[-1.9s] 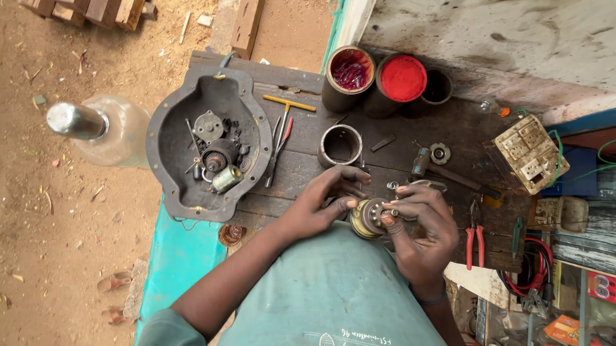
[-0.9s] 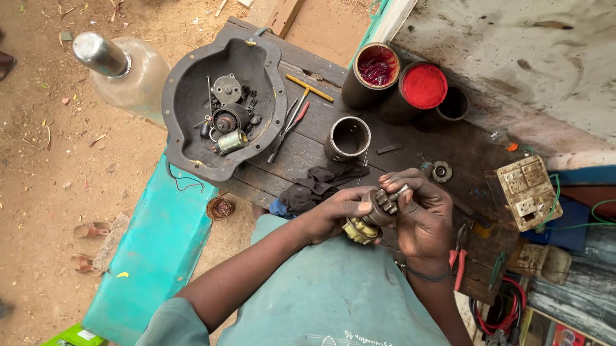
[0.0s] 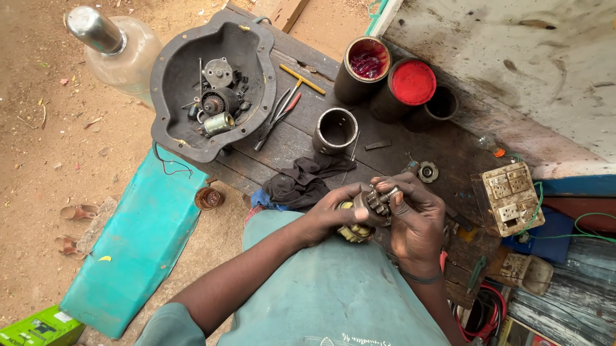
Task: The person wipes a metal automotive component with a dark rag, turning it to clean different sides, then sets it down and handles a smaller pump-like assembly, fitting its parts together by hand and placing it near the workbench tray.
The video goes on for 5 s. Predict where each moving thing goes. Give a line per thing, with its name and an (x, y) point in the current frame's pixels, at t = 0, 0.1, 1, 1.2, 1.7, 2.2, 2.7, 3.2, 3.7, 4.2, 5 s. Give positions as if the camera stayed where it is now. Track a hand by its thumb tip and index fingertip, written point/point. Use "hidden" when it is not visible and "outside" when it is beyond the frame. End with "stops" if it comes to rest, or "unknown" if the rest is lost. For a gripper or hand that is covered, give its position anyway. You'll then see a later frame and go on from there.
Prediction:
yellow gear housing with steel shaft: (354, 228) (354, 227) (337, 207) (344, 218) (337, 216) (342, 212) (336, 218) (317, 191) (308, 175) (272, 151) (289, 137)
steel pinion drive gear: (373, 205) (375, 205) (357, 197) (363, 199) (358, 197) (368, 188) (407, 178) (351, 209) (359, 200) (345, 192) (342, 196)
left hand: (363, 213)/(379, 199) (360, 210)/(379, 199) (358, 217)/(362, 192) (355, 207)/(368, 200) (349, 200)/(365, 181) (350, 189)/(357, 190) (345, 197)/(348, 201) (312, 168)/(324, 184) (309, 174)/(314, 165) (267, 161)/(281, 136) (287, 140)/(293, 126)
right hand: (394, 194)/(385, 188) (396, 194)/(386, 188) (379, 192)/(372, 184) (386, 191)/(378, 185) (352, 214)/(364, 170) (361, 201)/(388, 158) (410, 186)/(419, 163) (340, 213)/(347, 200) (347, 194)/(357, 191) (337, 187)/(351, 176) (341, 93)/(360, 90)

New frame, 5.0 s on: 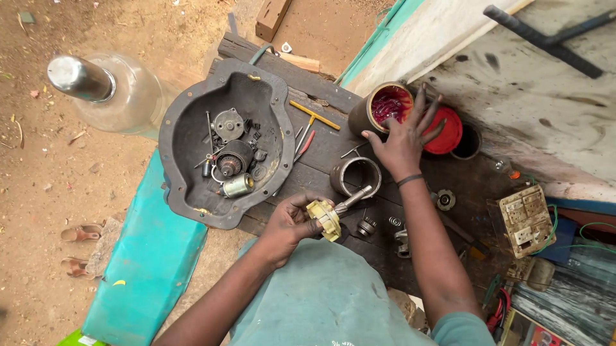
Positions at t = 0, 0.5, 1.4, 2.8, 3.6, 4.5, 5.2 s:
yellow gear housing with steel shaft: (326, 218) (328, 216) (355, 244) (360, 253) (348, 218) (358, 230) (354, 232)
left hand: (326, 225)/(327, 203) (327, 220)/(329, 200) (351, 250)/(349, 230) (354, 257)/(355, 232) (345, 232)/(355, 254) (356, 238)/(355, 258) (352, 242)/(348, 265)
right hand: (363, 138)/(384, 132) (361, 138)/(384, 135) (367, 301)/(374, 231) (397, 316)/(383, 233) (369, 297)/(373, 219) (409, 291)/(381, 223) (382, 278)/(395, 217)

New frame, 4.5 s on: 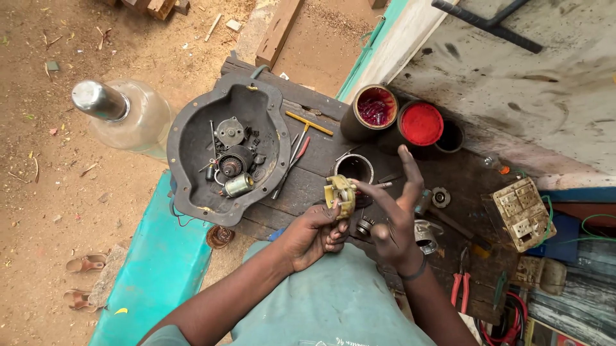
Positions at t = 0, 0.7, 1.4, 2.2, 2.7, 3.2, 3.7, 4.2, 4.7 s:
yellow gear housing with steel shaft: (341, 196) (335, 195) (361, 234) (346, 229) (354, 234) (341, 226) (347, 220) (346, 236) (347, 229)
left hand: (339, 203)/(339, 222) (334, 203)/(332, 226) (355, 238)/(349, 234) (329, 231)/(338, 214) (337, 235)/(355, 227) (316, 221)/(335, 213) (331, 231)/(343, 222) (337, 247)/(355, 237) (336, 238)/(356, 227)
right hand: (378, 225)/(356, 180) (361, 232)/(372, 181) (395, 243)/(371, 198) (357, 248)/(359, 215) (367, 265)/(357, 209) (456, 230)/(408, 195) (431, 218)/(358, 193) (448, 257)/(400, 193) (358, 280)/(360, 228)

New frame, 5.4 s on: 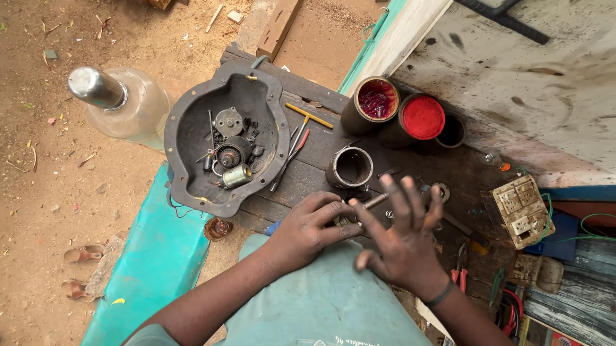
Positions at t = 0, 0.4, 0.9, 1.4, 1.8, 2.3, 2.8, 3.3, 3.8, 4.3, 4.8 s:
yellow gear housing with steel shaft: (345, 220) (342, 222) (342, 227) (340, 223) (304, 236) (299, 263) (301, 267) (310, 265) (322, 260) (344, 252) (351, 244)
steel pinion drive gear: (365, 222) (365, 222) (365, 222) (365, 222) (365, 222) (365, 222) (365, 222) (366, 217) (387, 223) (420, 225) (400, 241)
dark rag: hidden hidden hidden hidden (342, 204) (327, 201) (317, 199) (323, 196) stops
left hand: (342, 239)/(360, 227) (336, 231)/(357, 226) (334, 231)/(337, 217) (333, 228)/(333, 206) (302, 240)/(294, 223) (300, 267)/(289, 248) (301, 271)/(290, 250) (308, 266)/(305, 246) (321, 256)/(322, 239) (342, 248)/(347, 231) (351, 248)/(357, 230)
right hand: (356, 255)/(359, 201) (364, 252)/(362, 202) (367, 254)/(365, 205) (373, 274)/(371, 209) (320, 232)/(313, 204) (331, 213)/(324, 204) (331, 213)/(338, 198) (359, 215)/(375, 202) (382, 221)/(386, 207) (427, 244)/(429, 199) (391, 268)/(412, 228)

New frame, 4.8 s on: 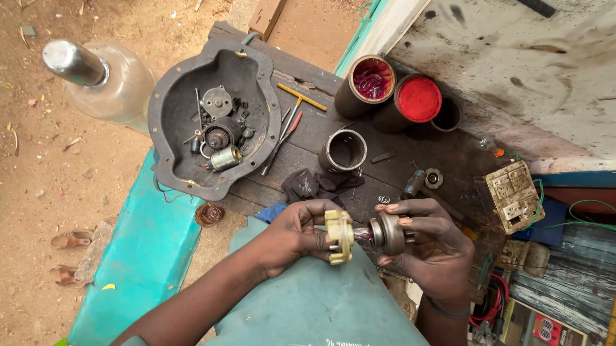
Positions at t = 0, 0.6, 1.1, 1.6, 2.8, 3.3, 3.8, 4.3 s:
yellow gear housing with steel shaft: (340, 236) (356, 250) (354, 246) (340, 242) (287, 204) (219, 178) (196, 149) (200, 150)
steel pinion drive gear: (389, 234) (377, 238) (378, 238) (384, 236) (265, 220) (187, 176) (158, 129) (167, 132)
dark rag: (316, 185) (316, 185) (316, 185) (316, 185) (316, 185) (316, 185) (287, 184) (292, 146)
left hand: (339, 240)/(346, 223) (351, 248)/(353, 223) (346, 242)/(346, 219) (336, 237)/(334, 218) (271, 210)/(293, 208) (206, 179)/(220, 181) (182, 149)/(196, 155) (187, 150)/(199, 154)
right hand: (379, 262)/(402, 222) (393, 277)/(389, 213) (390, 270)/(388, 215) (377, 266)/(381, 211) (288, 237)/(290, 198) (271, 167)/(266, 159) (280, 183)/(291, 173) (294, 144)/(301, 139)

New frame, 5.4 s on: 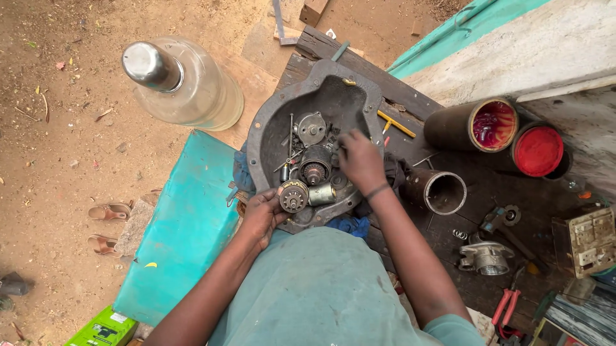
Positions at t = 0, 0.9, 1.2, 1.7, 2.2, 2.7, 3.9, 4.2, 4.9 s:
dark rag: (393, 173) (387, 190) (382, 200) (382, 210) (387, 197) (387, 191) (387, 186) (387, 186) (385, 199)
left hand: (283, 192)/(292, 191) (286, 201)/(296, 196) (285, 199)/(294, 196) (285, 203)/(294, 199) stops
right hand: (343, 150)/(344, 143) (385, 198)/(393, 187) (390, 208)/(393, 201) (385, 222)/(400, 207) (378, 219)/(376, 205) (367, 205)/(373, 198) (364, 202)/(372, 197) (366, 200)/(375, 196) (387, 215)/(384, 206)

